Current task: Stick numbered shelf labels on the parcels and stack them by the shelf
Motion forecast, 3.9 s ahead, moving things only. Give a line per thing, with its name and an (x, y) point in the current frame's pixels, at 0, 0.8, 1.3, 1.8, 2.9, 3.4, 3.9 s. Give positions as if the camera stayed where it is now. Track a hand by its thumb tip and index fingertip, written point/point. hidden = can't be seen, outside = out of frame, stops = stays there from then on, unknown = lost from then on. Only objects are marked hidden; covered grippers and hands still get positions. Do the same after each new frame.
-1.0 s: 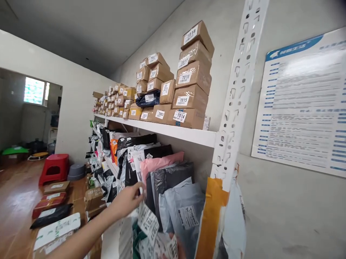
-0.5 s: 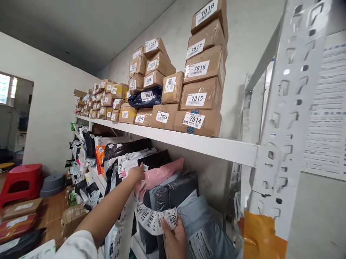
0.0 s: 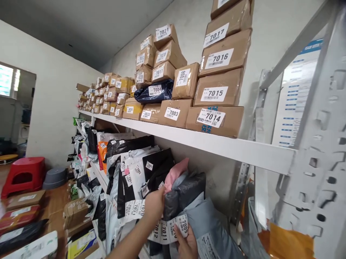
strip of numbered labels: (165, 230) (166, 245) outside outside (142, 204) (137, 203) (146, 219)
pink mailer bag: (175, 173) (165, 176) (165, 177) (183, 188) (185, 183) (163, 178) (164, 183)
thin dark gray mailer bag: hidden hidden hidden hidden hidden (165, 194) (178, 213)
small blue-gray mailer bag: (172, 192) (172, 192) (172, 192) (190, 202) (195, 188) (178, 190) (199, 208)
slim charcoal mailer bag: hidden hidden hidden (204, 194) (200, 186) (189, 186) (210, 202)
glossy dark gray mailer bag: (184, 194) (184, 194) (184, 194) (203, 218) (198, 204) (192, 200) (215, 215)
white label 7009: (183, 224) (185, 232) (190, 240) hidden hidden hidden hidden
left hand: (161, 190)/(163, 190) (161, 199)/(161, 196) (153, 193)/(151, 194) (167, 215)/(171, 219) (171, 200)/(173, 206) (148, 174)/(142, 174) (154, 194)/(153, 183)
right hand: (178, 223)/(180, 218) (181, 230)/(183, 225) (187, 235)/(187, 234) (190, 240)/(190, 235) (140, 218)/(143, 207) (146, 213)/(150, 198) (166, 253)/(169, 218)

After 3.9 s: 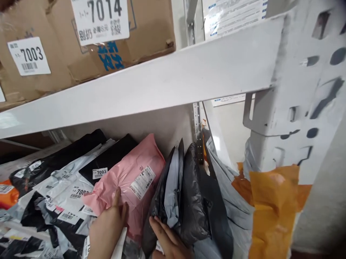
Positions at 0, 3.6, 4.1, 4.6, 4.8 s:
strip of numbered labels: (119, 246) hidden hidden outside outside
pink mailer bag: (129, 183) (133, 175) stops
thin dark gray mailer bag: (156, 205) (140, 236) stops
small blue-gray mailer bag: (172, 187) (161, 185) stops
slim charcoal mailer bag: (181, 169) (173, 176) stops
right hand: (159, 253)/(149, 217) (120, 190)/(109, 191) outside outside/(165, 257) outside/(164, 256)

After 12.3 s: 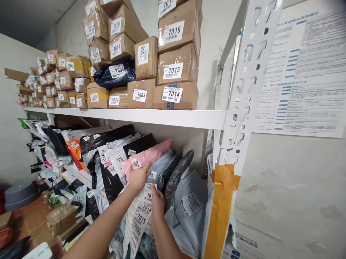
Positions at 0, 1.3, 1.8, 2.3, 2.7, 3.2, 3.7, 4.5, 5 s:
strip of numbered labels: (142, 214) (146, 203) (146, 205) (154, 235) (169, 239) (151, 200) (150, 204) (172, 222) (177, 222)
glossy dark gray mailer bag: (178, 175) (178, 175) (178, 175) (178, 175) (175, 175) (174, 165) (174, 165) (168, 170) (161, 167)
light gray mailer bag: hidden hidden hidden hidden (183, 185) (183, 185) (183, 185) (183, 185) (178, 176)
white label 7013: (148, 196) (154, 192) (155, 196) (156, 203) (181, 210) (170, 178) (165, 176) (168, 174) (168, 174)
white label 7015: (141, 219) (144, 209) (146, 205) (156, 222) (169, 246) hidden hidden (179, 213) (188, 210)
left hand: (150, 170)/(150, 165) (156, 178)/(156, 174) (155, 173)/(155, 174) (155, 174)/(155, 170) (161, 174)/(160, 174) (159, 169)/(159, 173) (156, 170)/(156, 170) (165, 195)/(165, 198) (164, 174)/(162, 176)
right hand: (152, 184)/(149, 188) (158, 181)/(154, 181) (158, 180)/(152, 182) (153, 207)/(150, 206) (172, 210)/(168, 203) (162, 174)/(158, 178) (157, 177)/(154, 179) (182, 206)/(177, 207) (189, 205)/(187, 205)

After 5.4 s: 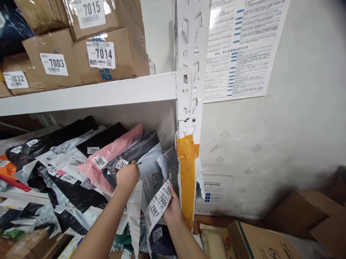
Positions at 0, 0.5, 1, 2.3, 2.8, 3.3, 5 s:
strip of numbered labels: (158, 206) (159, 208) (158, 213) (150, 214) (127, 210) (127, 217) (143, 204)
light gray mailer bag: (149, 163) (149, 164) (151, 162) (146, 172) (151, 161) stops
white label 7015: (167, 190) (167, 191) (164, 194) (149, 200) hidden hidden (149, 177)
left hand: (135, 164)/(134, 168) (135, 165)/(134, 168) (141, 174)/(140, 176) (132, 178)/(139, 176) (133, 179)/(134, 180) (134, 176)/(132, 180) (146, 173)/(146, 172)
right hand: (168, 183)/(166, 182) (168, 183)/(166, 181) (165, 185)/(162, 183) (150, 195)/(149, 190) (133, 181)/(132, 183) unknown

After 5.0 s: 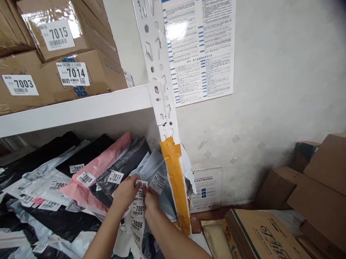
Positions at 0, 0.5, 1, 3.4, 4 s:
strip of numbered labels: (138, 214) (141, 214) (141, 217) hidden outside
light gray mailer bag: (141, 165) (141, 165) (141, 165) (128, 192) (136, 194)
large blue-gray mailer bag: (157, 180) (157, 180) (157, 180) (147, 180) (151, 182)
white label 7015: (142, 185) (144, 185) (143, 183) (131, 180) (131, 180)

